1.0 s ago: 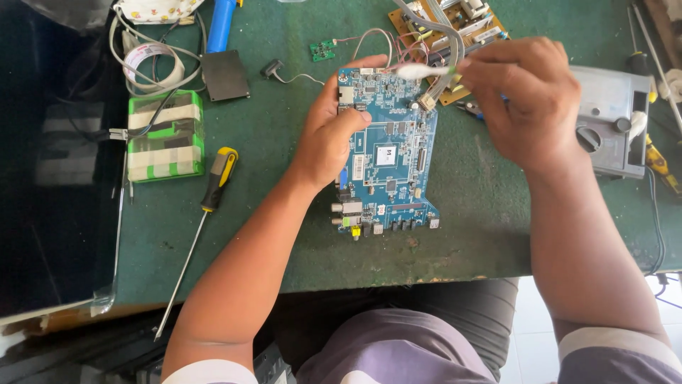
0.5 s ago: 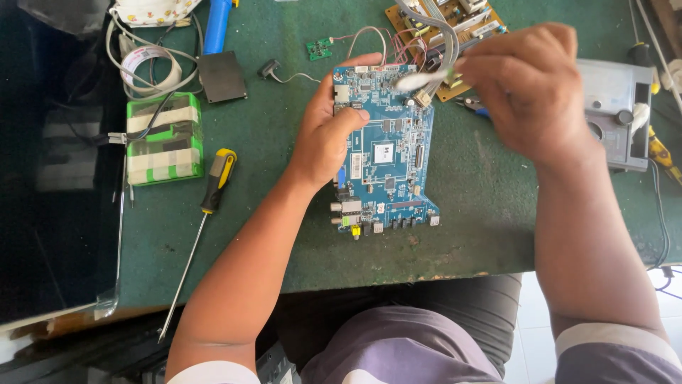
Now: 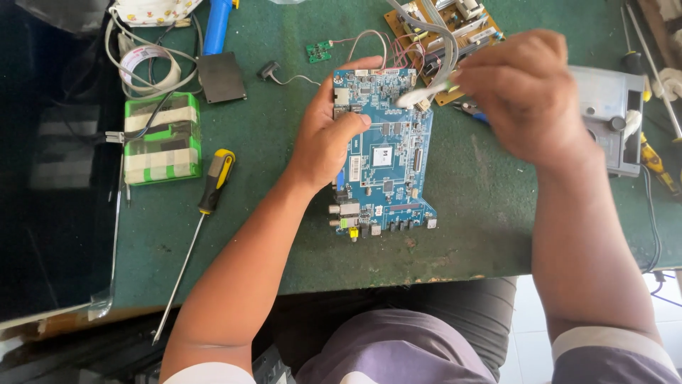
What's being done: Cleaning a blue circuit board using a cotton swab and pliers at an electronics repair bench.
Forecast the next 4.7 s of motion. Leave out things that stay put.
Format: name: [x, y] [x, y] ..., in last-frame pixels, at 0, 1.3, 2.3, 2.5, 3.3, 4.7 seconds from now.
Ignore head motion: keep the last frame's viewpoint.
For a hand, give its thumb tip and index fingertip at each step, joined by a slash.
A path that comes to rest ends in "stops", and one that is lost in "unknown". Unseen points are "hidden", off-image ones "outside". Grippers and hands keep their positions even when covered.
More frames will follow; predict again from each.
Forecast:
white and green toothbrush: [449, 84] [439, 76] [416, 84] [385, 95] [415, 94] [417, 99]
left hand: [365, 113]/[376, 65] [370, 132]/[375, 60] [375, 134]/[375, 54] [373, 132]/[373, 50] [367, 130]/[378, 58] [375, 133]/[379, 55]
right hand: [469, 70]/[462, 80] [448, 78]/[442, 78] [440, 92]/[419, 89] [415, 108]/[393, 106] [434, 108]/[421, 100] [439, 110]/[427, 103]

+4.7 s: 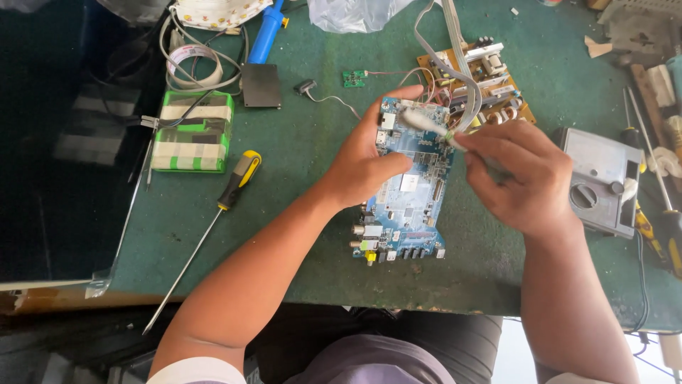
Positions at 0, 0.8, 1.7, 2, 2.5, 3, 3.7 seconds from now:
blue circuit board: [409, 180] [409, 180] [406, 177] [405, 176] [405, 177] [404, 174] [379, 120]
white and green toothbrush: [451, 135] [461, 138] [466, 172] [467, 163] [455, 164] [455, 204] [564, 103]
left hand: [407, 159]/[424, 92] [398, 121]/[418, 97] [403, 124]/[414, 94] [393, 123]/[409, 94] [396, 127]/[387, 82] [398, 123]/[401, 87] [307, 70]/[335, 59]
right hand: [469, 148]/[460, 140] [477, 151]/[468, 139] [478, 172]/[476, 159] [475, 170]/[474, 158] [465, 170]/[465, 159] [468, 200]/[461, 192] [524, 109]/[519, 115]

